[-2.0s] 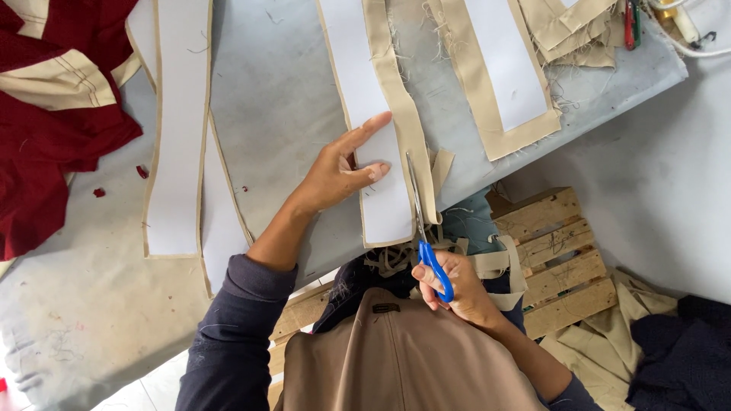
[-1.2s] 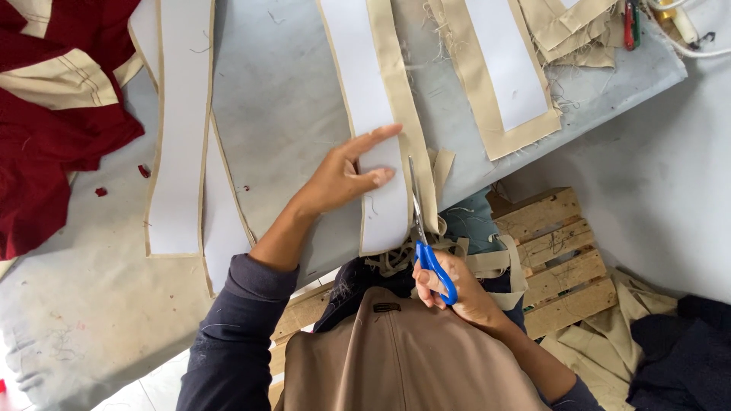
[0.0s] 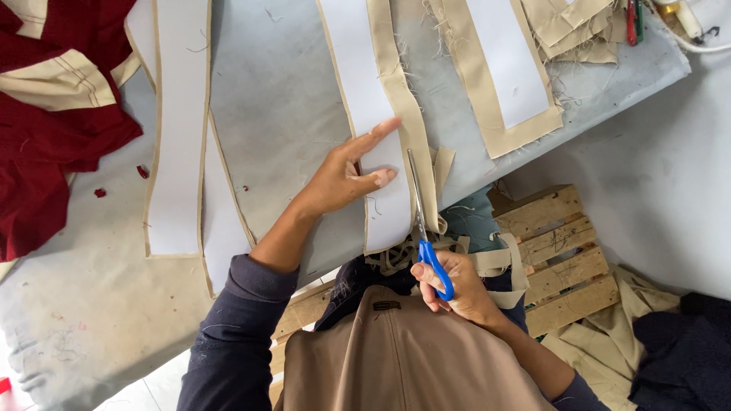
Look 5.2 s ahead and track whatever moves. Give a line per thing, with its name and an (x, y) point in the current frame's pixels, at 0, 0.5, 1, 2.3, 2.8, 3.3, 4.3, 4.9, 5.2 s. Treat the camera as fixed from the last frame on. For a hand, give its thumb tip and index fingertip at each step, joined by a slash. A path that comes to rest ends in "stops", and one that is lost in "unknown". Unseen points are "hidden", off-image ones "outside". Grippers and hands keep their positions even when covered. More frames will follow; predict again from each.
beige fabric strip with white interfacing: (375, 128) (381, 144) (384, 145) (386, 161) (387, 161) (386, 161) (386, 185) stops
right hand: (409, 267)/(425, 287) (415, 269)/(419, 280) (415, 266)/(421, 283) (415, 268)/(416, 280) (413, 269)/(418, 285) (407, 267)/(419, 291) (411, 276)/(410, 281) (408, 273)/(416, 289) (406, 274)/(416, 289)

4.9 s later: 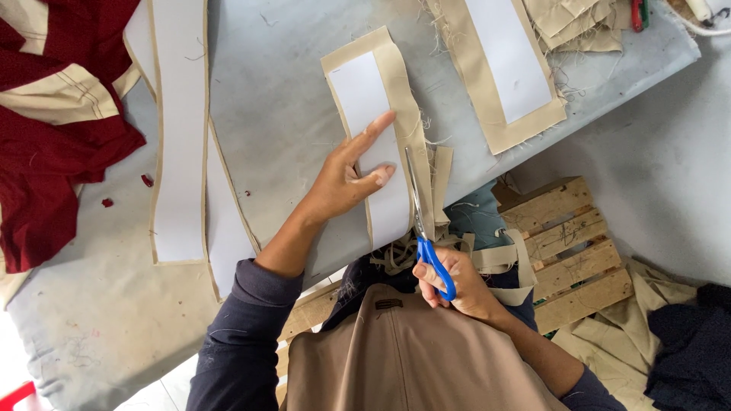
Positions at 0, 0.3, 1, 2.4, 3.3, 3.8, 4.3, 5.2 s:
blue-handled scissors: (421, 236) (422, 237) (419, 236) (419, 226) (406, 222) (392, 192) (407, 191) (410, 196)
beige fabric strip with white interfacing: (385, 183) (385, 183) (387, 200) (380, 203) (358, 193) (352, 169) (359, 172) (364, 176)
left hand: (392, 169)/(391, 111) (391, 168)/(391, 111) (393, 169)/(391, 113) (379, 167)/(369, 104) (355, 153)/(341, 105) (349, 125)/(329, 63) (359, 130)/(340, 65) (361, 134)/(341, 72)
right hand: (413, 266)/(421, 282) (410, 268)/(422, 283) (410, 268)/(414, 277) (409, 260)/(411, 268) (400, 258)/(407, 270) (383, 234)/(392, 244) (394, 236)/(400, 230) (398, 233)/(407, 241)

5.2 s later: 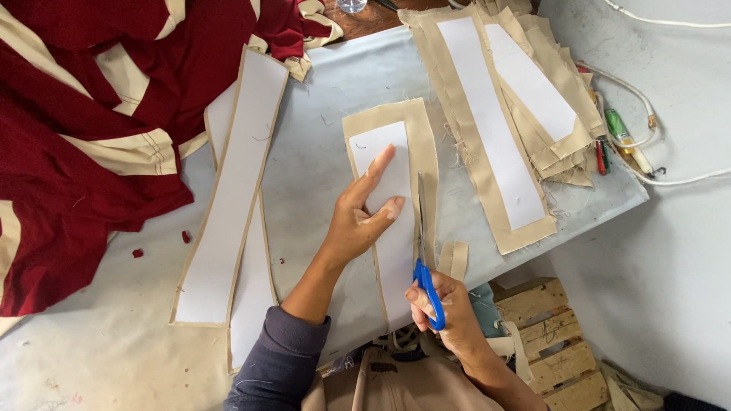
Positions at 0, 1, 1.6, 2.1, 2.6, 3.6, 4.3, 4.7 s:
blue-handled scissors: (420, 259) (424, 252) (424, 252) (423, 252) (414, 258) (424, 244) (423, 245) (433, 247)
beige fabric strip with white interfacing: (394, 234) (404, 240) (405, 240) (403, 240) (390, 237) (402, 245) (401, 245) (411, 252)
left hand: (396, 199)/(388, 150) (409, 208)/(407, 162) (411, 211)/(410, 163) (410, 210)/(407, 163) (391, 195)/(395, 160) (406, 207)/(404, 154) (402, 210)/(400, 159) (418, 223)/(421, 171)
right hand: (408, 293)/(415, 302) (413, 289)/(415, 287) (411, 285)/(415, 293) (410, 285)/(421, 298) (404, 294)/(409, 300) (410, 271)/(414, 287) (407, 273)/(418, 291) (415, 271)/(418, 285)

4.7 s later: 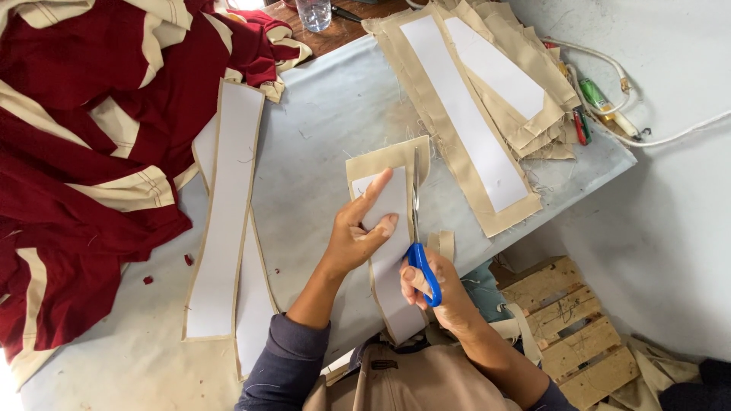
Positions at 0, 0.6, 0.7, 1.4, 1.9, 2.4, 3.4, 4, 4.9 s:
blue-handled scissors: (416, 241) (418, 241) (418, 240) (423, 234) (486, 239) (487, 245) (485, 250) (484, 250) (432, 269)
beige fabric strip with white interfacing: (389, 249) (391, 251) (390, 250) (391, 254) (296, 225) (280, 215) (262, 206) (265, 175) (7, 280)
long beige fabric offcut: hidden hidden hidden (429, 212) (429, 212) (407, 315) hidden hidden hidden
folded beige fabric offcut: (443, 244) (443, 244) (443, 244) (443, 244) (443, 244) (416, 293) hidden hidden hidden
left hand: (394, 220)/(386, 169) (393, 220)/(388, 174) (393, 221)/(388, 173) (398, 217)/(394, 171) (227, 137)/(187, 110) (399, 291)/(416, 279) (277, 178)/(275, 174) (342, 179)/(340, 176) outside
right hand: (401, 267)/(407, 280) (402, 266)/(412, 281) (403, 266)/(413, 281) (410, 260)/(415, 277) (466, 265)/(466, 286) (470, 271)/(466, 288) (467, 271)/(465, 293) (464, 272)/(461, 289) (420, 296)/(422, 310)

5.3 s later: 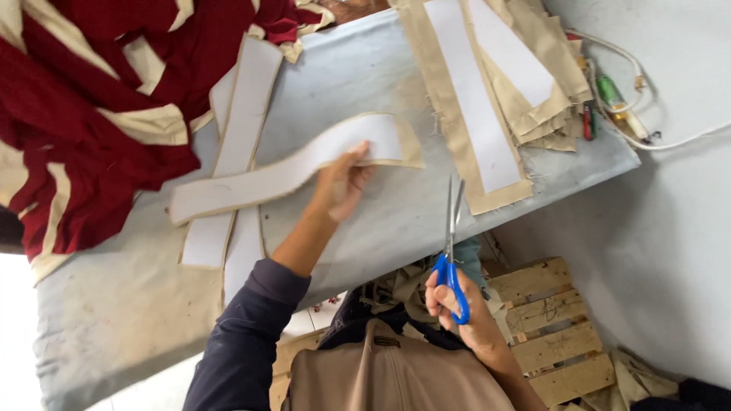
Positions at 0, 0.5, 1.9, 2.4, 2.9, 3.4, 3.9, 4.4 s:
blue-handled scissors: (448, 253) (428, 254) (440, 245) (440, 244) (447, 242) (447, 244) (453, 241) (454, 242)
beige fabric strip with white interfacing: (295, 171) (314, 179) (322, 183) (322, 180) (325, 193) (325, 190) (332, 191) (333, 193)
left hand: (362, 147)/(365, 142) (383, 165)/(403, 162) (390, 175)/(416, 175) (389, 171)/(417, 168) (396, 196)/(407, 191) (386, 195)/(396, 189) (408, 199)/(417, 198) (406, 199)/(416, 202)
right hand: (434, 286)/(430, 286) (412, 285)/(416, 283) (425, 274)/(429, 281) (425, 271)/(434, 283) (430, 270)/(437, 280) (431, 270)/(439, 280) (436, 267)/(439, 278) (437, 266)/(443, 281)

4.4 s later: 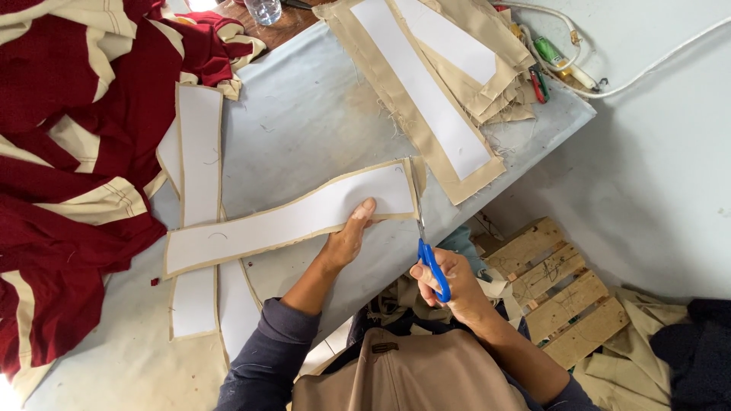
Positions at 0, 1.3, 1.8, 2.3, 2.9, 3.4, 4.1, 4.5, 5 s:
blue-handled scissors: (421, 239) (422, 239) (402, 257) (406, 256) (404, 256) (428, 253) (472, 248) (481, 248) (437, 224)
beige fabric strip with white interfacing: (294, 220) (281, 216) (274, 212) (275, 210) (276, 210) (260, 216) (294, 209) (312, 344) (323, 346)
left hand: (366, 208)/(377, 208) (358, 195)/(350, 183) (320, 163)/(333, 159) (327, 167)/(342, 158) (329, 166)/(343, 160) (314, 206)/(320, 224) (380, 173)/(384, 145) (363, 261)/(398, 286) (396, 291)/(382, 250)
right hand: (412, 267)/(421, 280) (412, 274)/(416, 273) (400, 290)/(409, 293) (402, 289)/(413, 293) (399, 287)/(411, 293) (422, 288)/(436, 289) (456, 275)/(466, 288) (461, 277)/(467, 287) (400, 248)/(407, 235)

